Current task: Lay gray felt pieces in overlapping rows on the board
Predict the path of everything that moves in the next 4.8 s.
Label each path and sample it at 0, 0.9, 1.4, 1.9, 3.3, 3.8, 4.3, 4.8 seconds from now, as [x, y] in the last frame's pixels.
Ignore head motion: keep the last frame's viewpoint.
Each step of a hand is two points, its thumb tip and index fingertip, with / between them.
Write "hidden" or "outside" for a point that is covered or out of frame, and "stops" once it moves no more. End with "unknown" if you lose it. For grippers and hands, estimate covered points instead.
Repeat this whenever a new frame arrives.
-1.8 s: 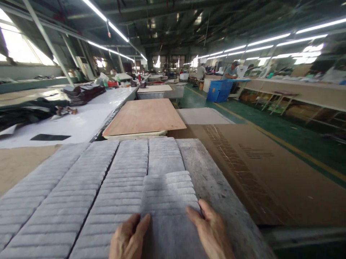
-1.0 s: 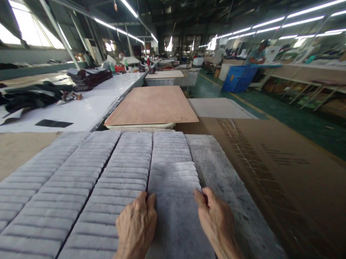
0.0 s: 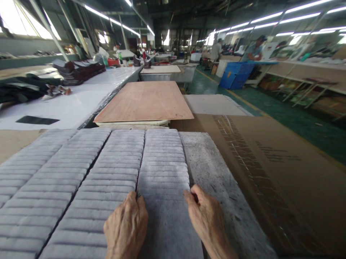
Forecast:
stack of gray felt pieces: [165, 209] [167, 207] [167, 208] [166, 208] [166, 208] [167, 210] [168, 214] [167, 222]
left hand: [137, 198]/[138, 206] [138, 197]/[137, 198] [138, 198]/[137, 200] [138, 199]/[137, 202] [136, 200]/[138, 203] [140, 200]/[138, 206] [169, 236]/[163, 206] [174, 239]/[164, 209]
right hand: [188, 191]/[191, 203] [181, 176]/[182, 167] [185, 186]/[196, 199] [185, 189]/[196, 202] [184, 190]/[192, 202] [185, 190]/[190, 203] [184, 189]/[188, 203] [184, 203]/[182, 198]

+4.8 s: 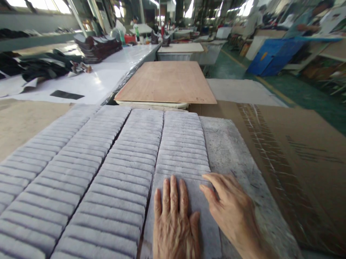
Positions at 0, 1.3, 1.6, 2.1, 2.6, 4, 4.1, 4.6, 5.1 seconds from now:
stack of gray felt pieces: [187, 194] [184, 198] [183, 197] [182, 199] [182, 199] [183, 199] [184, 200] [183, 207] [184, 205]
left hand: [192, 209]/[184, 183] [160, 173]/[155, 181] [158, 172]/[155, 182] [158, 173]/[155, 182] [157, 171]/[162, 161] [159, 167]/[157, 165] [161, 171]/[161, 167] [167, 180]/[164, 174] [162, 179]/[157, 182]
right hand: [206, 181]/[204, 177] [206, 184]/[216, 196] [206, 182]/[214, 194] [206, 183]/[215, 195] [206, 183]/[204, 167] [206, 182]/[213, 182] [206, 182]/[212, 176] [201, 186]/[208, 184] [204, 188]/[208, 194]

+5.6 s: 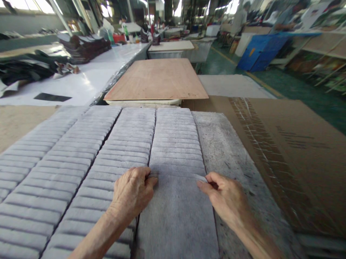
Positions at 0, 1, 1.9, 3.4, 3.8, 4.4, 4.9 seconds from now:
left hand: [152, 177]/[146, 186] [157, 197]/[164, 185] [168, 212]/[164, 185] [157, 188]/[152, 181] [148, 186]/[146, 194] stops
right hand: [200, 180]/[206, 190] [202, 184]/[205, 174] [201, 196]/[215, 213] [201, 198]/[213, 210] [206, 195]/[210, 207] [207, 195]/[211, 209] [208, 196]/[212, 210]

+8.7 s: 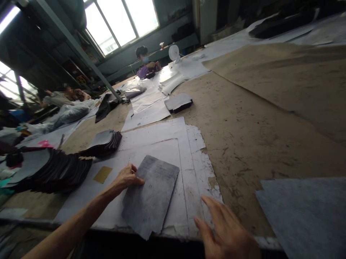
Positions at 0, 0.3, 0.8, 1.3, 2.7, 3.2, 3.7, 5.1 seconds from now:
stack of gray felt pieces: [151, 195] [151, 195] [160, 178] [162, 182] hidden hidden hidden hidden
left hand: [142, 180]/[139, 173] [144, 181]/[146, 172] [153, 172]/[153, 163] [158, 171]/[160, 166] unknown
right hand: [201, 221]/[200, 202] [170, 175]/[173, 159] [178, 170]/[173, 166] [183, 170]/[176, 166] unknown

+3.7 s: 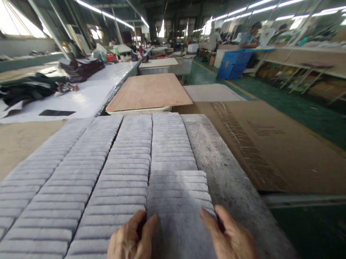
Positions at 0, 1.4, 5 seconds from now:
right hand: [203, 208]/[207, 221] [199, 196]/[204, 206] [210, 205]/[198, 199]

